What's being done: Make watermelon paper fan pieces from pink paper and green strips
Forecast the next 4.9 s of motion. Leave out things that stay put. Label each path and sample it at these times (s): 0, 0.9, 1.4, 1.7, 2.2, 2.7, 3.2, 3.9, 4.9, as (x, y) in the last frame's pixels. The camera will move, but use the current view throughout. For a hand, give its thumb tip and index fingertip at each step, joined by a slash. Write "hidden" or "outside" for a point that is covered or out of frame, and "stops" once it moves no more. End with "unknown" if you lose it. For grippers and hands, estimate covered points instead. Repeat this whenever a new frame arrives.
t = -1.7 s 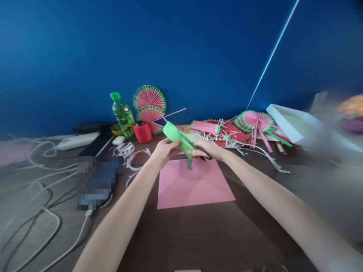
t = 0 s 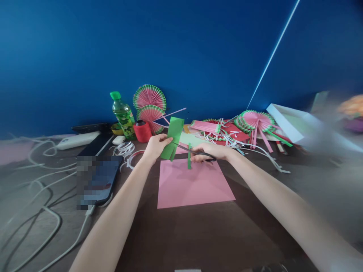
black-handled scissors: (195, 152) (195, 154) (195, 154) (200, 153) (202, 152) (208, 144) stops
long thin green strip: (189, 157) (189, 157) (189, 157) (189, 157) (189, 157) (189, 157) (189, 157) (195, 162) (196, 163)
short thin green strip: hidden (174, 155) (174, 156) (180, 155) (180, 155) (175, 164) (175, 170) stops
left hand: (176, 139)/(173, 142) (178, 140)/(174, 142) (179, 140)/(174, 143) (165, 140)/(166, 144) (178, 150)/(177, 151) (178, 164)/(178, 165) (177, 170)/(178, 170) stops
right hand: (190, 162)/(195, 162) (192, 164)/(197, 163) (193, 164)/(198, 163) (197, 162)/(202, 162) (199, 161)/(203, 162) (200, 151)/(203, 149) (211, 146)/(205, 143) (193, 164)/(195, 160) (198, 168)/(202, 163)

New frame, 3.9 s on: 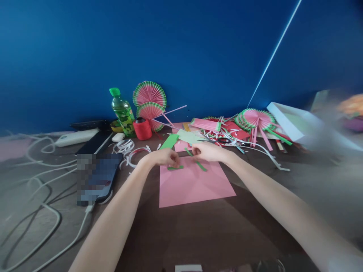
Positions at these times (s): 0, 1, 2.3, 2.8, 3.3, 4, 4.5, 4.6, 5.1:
left hand: (178, 168)/(177, 167) (178, 168)/(177, 168) (179, 169)/(178, 168) (179, 168)/(177, 168) (180, 168)/(178, 167) (179, 166)/(176, 165) (178, 162)/(177, 163) (178, 157)/(177, 158) (166, 150)/(163, 143)
right hand: (193, 161)/(195, 158) (198, 166)/(202, 161) (202, 157)/(208, 155) (205, 165)/(211, 158) (206, 166)/(211, 158) (205, 166)/(211, 158) (205, 165)/(211, 159) (205, 164)/(211, 158) (206, 146)/(213, 151)

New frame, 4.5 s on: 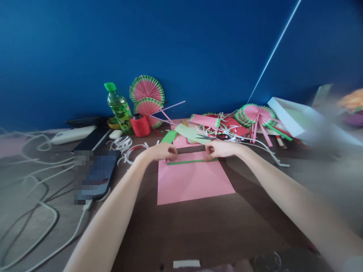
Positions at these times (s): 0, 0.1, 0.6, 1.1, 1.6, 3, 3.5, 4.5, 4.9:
wide green paper piece: (168, 138) (168, 138) (168, 139) (163, 137) (165, 138) (163, 140) (167, 133) (180, 136) (180, 135)
black-handled scissors: (210, 138) (210, 138) (210, 138) (210, 138) (212, 138) (219, 135) (219, 136) (201, 158) (199, 159)
left hand: (176, 159)/(175, 160) (176, 154)/(175, 154) (164, 147)/(162, 140) (163, 140)/(161, 140) (170, 143)/(168, 142) (167, 144)/(166, 144) (173, 137)/(171, 135) (185, 140)/(182, 137) (186, 140)/(183, 138)
right hand: (203, 162)/(210, 155) (203, 161)/(210, 155) (205, 142)/(212, 148) (217, 137)/(220, 140) (219, 145)/(215, 138) (226, 139)/(217, 135) (218, 143)/(211, 138) (208, 167)/(196, 161) (206, 167)/(195, 162)

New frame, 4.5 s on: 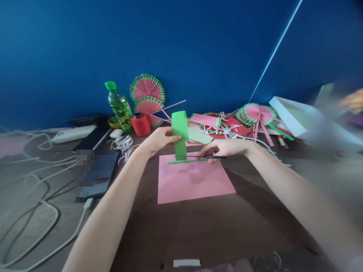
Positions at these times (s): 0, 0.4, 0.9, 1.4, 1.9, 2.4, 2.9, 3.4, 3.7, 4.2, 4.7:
wide green paper piece: (180, 135) (181, 134) (181, 136) (182, 135) (182, 136) (182, 135) (181, 135) (173, 131) (166, 137) (164, 145) (163, 141)
black-handled scissors: (201, 157) (200, 158) (199, 158) (199, 158) (199, 158) (200, 159) (198, 157) (201, 154) (202, 155) (202, 154) (203, 146)
tiny green strip: hidden hidden hidden hidden hidden hidden (182, 159) (184, 155) (184, 156) (185, 154) (185, 147)
left hand: (186, 139)/(183, 136) (186, 139)/(184, 137) (186, 139)/(185, 137) (187, 140)/(185, 138) (187, 140)/(185, 138) (188, 139)/(185, 137) (186, 140)/(183, 138) (175, 134)/(176, 134) (164, 141)/(164, 140) (166, 144)/(168, 143) (176, 150)/(180, 144)
right hand: (208, 166)/(196, 160) (207, 167)/(196, 161) (207, 167)/(195, 162) (207, 167)/(195, 162) (208, 168)/(196, 163) (208, 168)/(195, 163) (205, 167)/(195, 162) (205, 163)/(196, 159) (205, 160)/(196, 156) (204, 159)/(197, 158) (204, 155)/(195, 151)

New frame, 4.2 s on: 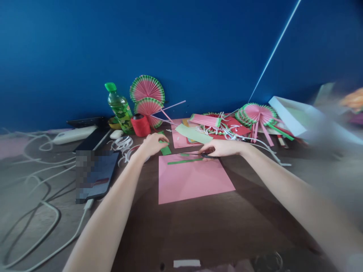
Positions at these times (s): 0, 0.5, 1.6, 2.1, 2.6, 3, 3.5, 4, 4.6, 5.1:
black-handled scissors: (201, 154) (202, 147) (207, 138) (213, 138) stops
tiny green strip: (185, 155) (185, 148) (163, 160) (166, 165) stops
white tape roll: (136, 153) (136, 153) (136, 153) (136, 153) (136, 153) (136, 153) (136, 153) (136, 153) (144, 147) (174, 134)
left hand: (166, 144)/(168, 144) (176, 151)/(180, 144) (165, 158)/(165, 157) (164, 165)/(164, 166) (166, 166)/(164, 166) (166, 166)/(163, 165) (167, 167)/(163, 164) (165, 162)/(161, 161) (148, 151)/(149, 148) (175, 130)/(175, 129)
right hand: (204, 160)/(197, 158) (203, 156)/(195, 151) (204, 148)/(202, 144) (202, 168)/(200, 156) (202, 168)/(200, 156) (201, 168)/(200, 157) (202, 168)/(200, 156) (200, 166)/(200, 156) (193, 146)/(197, 151) (191, 153)/(186, 146)

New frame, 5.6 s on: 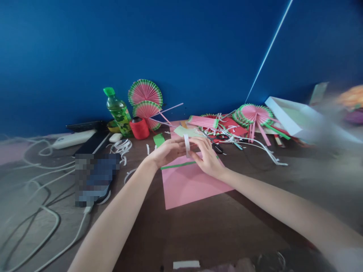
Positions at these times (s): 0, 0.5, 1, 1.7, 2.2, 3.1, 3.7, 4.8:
white tape roll: (187, 146) (189, 146) (187, 147) (185, 146) (189, 145) (179, 145) (150, 152) (148, 152)
short piece of white tape: hidden hidden hidden hidden hidden (190, 140) (182, 150) (174, 161)
left hand: (184, 150)/(194, 141) (194, 156)/(201, 143) (189, 152)/(199, 142) (194, 158)/(200, 141) (191, 149)/(196, 145) (183, 143)/(182, 149) (156, 152)/(157, 150) (165, 164)/(165, 167)
right hand: (191, 151)/(187, 142) (194, 148)/(190, 144) (193, 144)/(192, 143) (193, 145)/(194, 139) (197, 138)/(197, 140) (197, 141)/(198, 143) (187, 148)/(185, 150) (184, 160)/(176, 153)

